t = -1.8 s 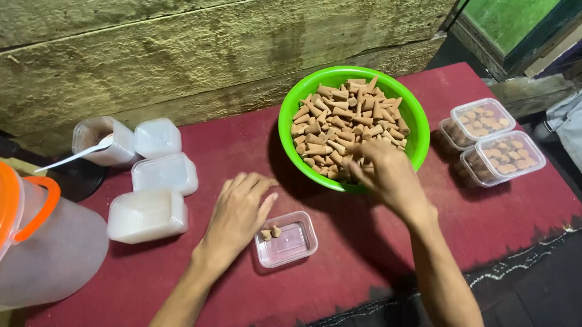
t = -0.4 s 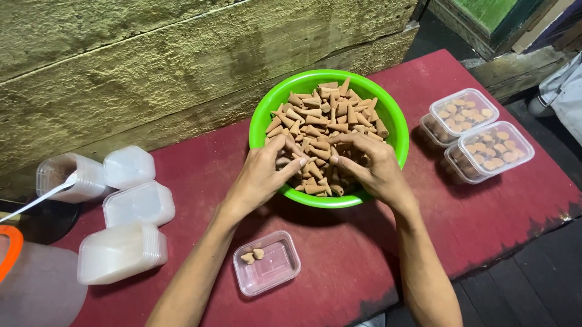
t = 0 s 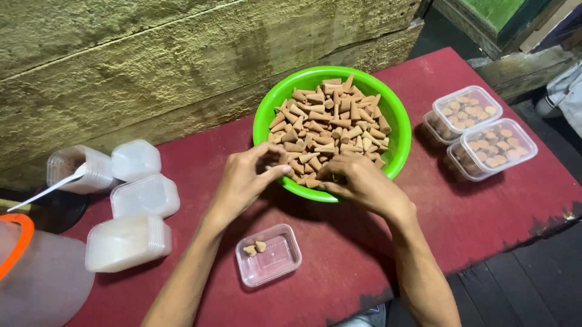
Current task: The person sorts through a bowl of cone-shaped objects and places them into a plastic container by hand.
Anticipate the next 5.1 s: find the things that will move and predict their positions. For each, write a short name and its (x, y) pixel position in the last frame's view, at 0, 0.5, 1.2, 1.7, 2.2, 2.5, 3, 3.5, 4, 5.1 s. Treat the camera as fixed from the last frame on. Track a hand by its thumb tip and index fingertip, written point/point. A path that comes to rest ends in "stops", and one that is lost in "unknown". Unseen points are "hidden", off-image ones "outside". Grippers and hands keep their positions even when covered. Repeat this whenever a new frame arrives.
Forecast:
small brown cone: (284, 160) (264, 188) (264, 245) hidden hidden hidden (269, 244) stops
small brown cone: hidden (330, 158) (280, 244) hidden hidden hidden (278, 240) stops
left hand: (287, 170)/(287, 153) (268, 204)/(262, 175) (261, 257)/(260, 251) (269, 250)/(265, 245) (266, 249)/(261, 245) (265, 247)/(260, 244) (256, 240)/(253, 235) (279, 185)/(274, 176) (265, 181)/(269, 178) (273, 141)/(279, 134)
right hand: (322, 185)/(319, 181) (324, 166)/(324, 154) (276, 253)/(275, 252) (279, 244)/(286, 249) (277, 242)/(283, 247) (275, 242)/(280, 248) (293, 237)/(288, 232) (332, 170)/(335, 166) (296, 179)/(300, 174) (344, 149)/(342, 137)

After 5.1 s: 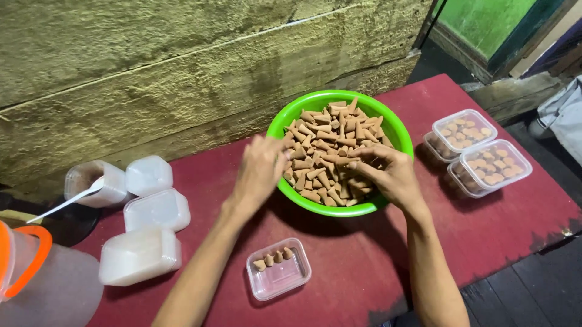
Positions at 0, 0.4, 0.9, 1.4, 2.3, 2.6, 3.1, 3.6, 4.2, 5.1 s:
small brown cone: hidden hidden (303, 136) (306, 129) (273, 245) (253, 279) hidden hidden hidden (261, 276)
small brown cone: (344, 161) (341, 165) (341, 165) (349, 163) (308, 240) (275, 276) hidden hidden hidden (272, 272)
left hand: (285, 157)/(290, 149) (290, 137)/(290, 131) (295, 144)/(297, 135) (302, 133)/(304, 128) (267, 243)/(267, 239) (255, 285)/(258, 278) (257, 278)/(256, 282) (259, 278)/(258, 278) (254, 277)/(252, 266) (278, 210)/(276, 206)
right hand: (353, 165)/(351, 153) (349, 164)/(348, 156) (349, 164)/(350, 159) (357, 160)/(356, 149) (313, 239)/(309, 232) (272, 288)/(269, 278) (264, 281)/(265, 270) (267, 274)/(267, 272) (265, 281)/(265, 269) (344, 172)/(348, 170)

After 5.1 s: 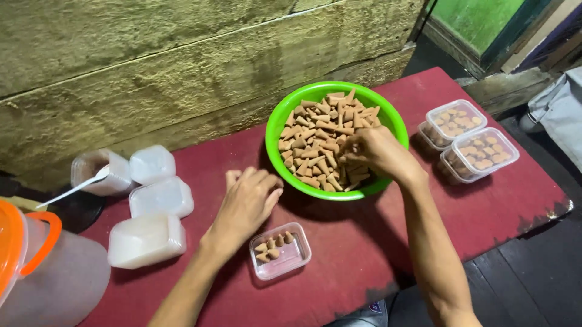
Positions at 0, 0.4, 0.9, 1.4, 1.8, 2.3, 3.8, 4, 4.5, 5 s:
small brown cone: hidden hidden hidden (306, 172) (289, 223) (281, 247) hidden (285, 251) stops
small brown cone: hidden hidden hidden (331, 128) (318, 216) (289, 244) hidden (293, 248) stops
left hand: (280, 193)/(278, 190) (314, 163)/(316, 157) (313, 166)/(313, 156) (306, 178)/(305, 155) (288, 224)/(290, 214) (281, 255)/(282, 250) (277, 258)/(274, 251) (266, 254)/(264, 248) (278, 215)/(278, 209) (309, 164)/(307, 149)
right hand: (342, 158)/(346, 155) (327, 150)/(321, 142) (326, 150)/(325, 148) (332, 131)/(324, 117) (320, 217)/(317, 211) (297, 252)/(300, 251) (302, 252)/(305, 245) (301, 242)/(304, 238) (343, 156)/(343, 150) (327, 150)/(326, 145)

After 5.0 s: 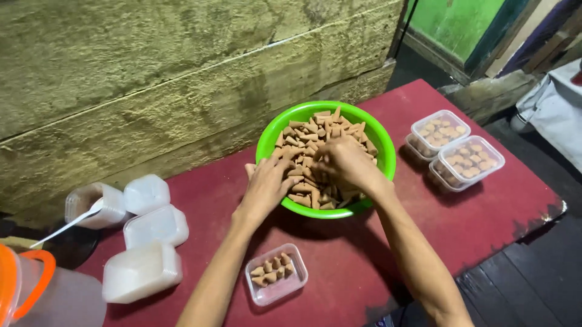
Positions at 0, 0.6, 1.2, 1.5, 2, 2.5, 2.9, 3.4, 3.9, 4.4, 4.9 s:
small brown cone: hidden hidden hidden hidden (286, 168) (277, 171) (280, 165) (292, 196) (249, 287) hidden hidden
small brown cone: hidden hidden hidden hidden hidden hidden hidden (316, 168) (266, 284) hidden hidden
left hand: (299, 183)/(297, 168) (287, 185)/(291, 170) (295, 198)/(289, 194) (294, 196)/(293, 195) (285, 173)/(289, 159) (276, 178)/(282, 161) (280, 170)/(283, 154) (289, 200)/(292, 187) (248, 294)/(253, 287) (267, 290)/(263, 289) (266, 286)/(267, 275)
right hand: (317, 168)/(316, 162) (325, 202)/(322, 191) (330, 164)/(326, 146) (329, 170)/(329, 156) (333, 168)/(334, 147) (308, 200)/(309, 198) (311, 189)/(315, 183) (316, 174)/(313, 153) (271, 290)/(271, 283) (267, 295)/(270, 289) (271, 295)/(276, 289)

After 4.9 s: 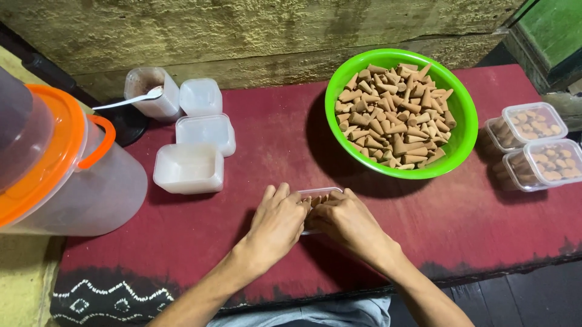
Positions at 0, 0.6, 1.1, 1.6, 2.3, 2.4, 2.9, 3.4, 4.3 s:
left hand: (302, 220)/(306, 210) (303, 222)/(307, 207) (291, 215)/(286, 214) (303, 226)/(297, 212) (302, 221)/(304, 205) (301, 220)/(304, 204) (289, 200)/(284, 188) (330, 156)/(338, 149) (346, 93)/(354, 84)
right hand: (310, 228)/(317, 224) (310, 224)/(319, 222) (321, 221)/(321, 211) (308, 226)/(316, 223) (309, 225)/(318, 222) (308, 226)/(315, 222) (310, 223)/(325, 226) (408, 133)/(417, 131) (401, 94)/(399, 88)

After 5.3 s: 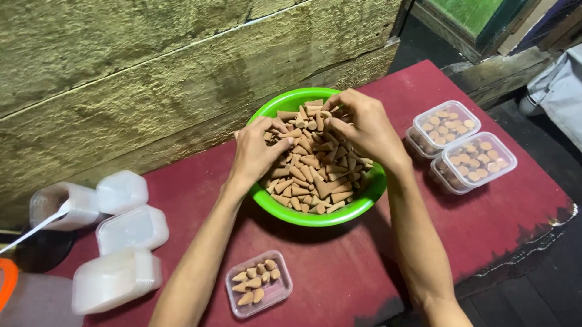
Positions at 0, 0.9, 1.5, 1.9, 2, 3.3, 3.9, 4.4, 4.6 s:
small brown cone: (291, 134) (260, 304) hidden hidden hidden hidden hidden (264, 298) (264, 298)
small brown cone: (326, 115) (280, 298) hidden hidden hidden hidden hidden (275, 290) (275, 290)
left hand: (293, 141)/(285, 134) (254, 310)/(253, 305) (269, 290)/(264, 292) (257, 304)/(253, 295) (253, 306)/(246, 301) (255, 298)/(253, 305) (266, 305)/(256, 307) (238, 305)/(234, 302) (242, 300)/(239, 295)
right hand: (328, 124)/(327, 108) (283, 303)/(282, 291) (280, 289)/(286, 288) (279, 292)/(284, 288) (279, 293)/(284, 289) (275, 303)/(282, 301) (270, 310)/(283, 306) (275, 283)/(281, 283) (279, 278)/(284, 279)

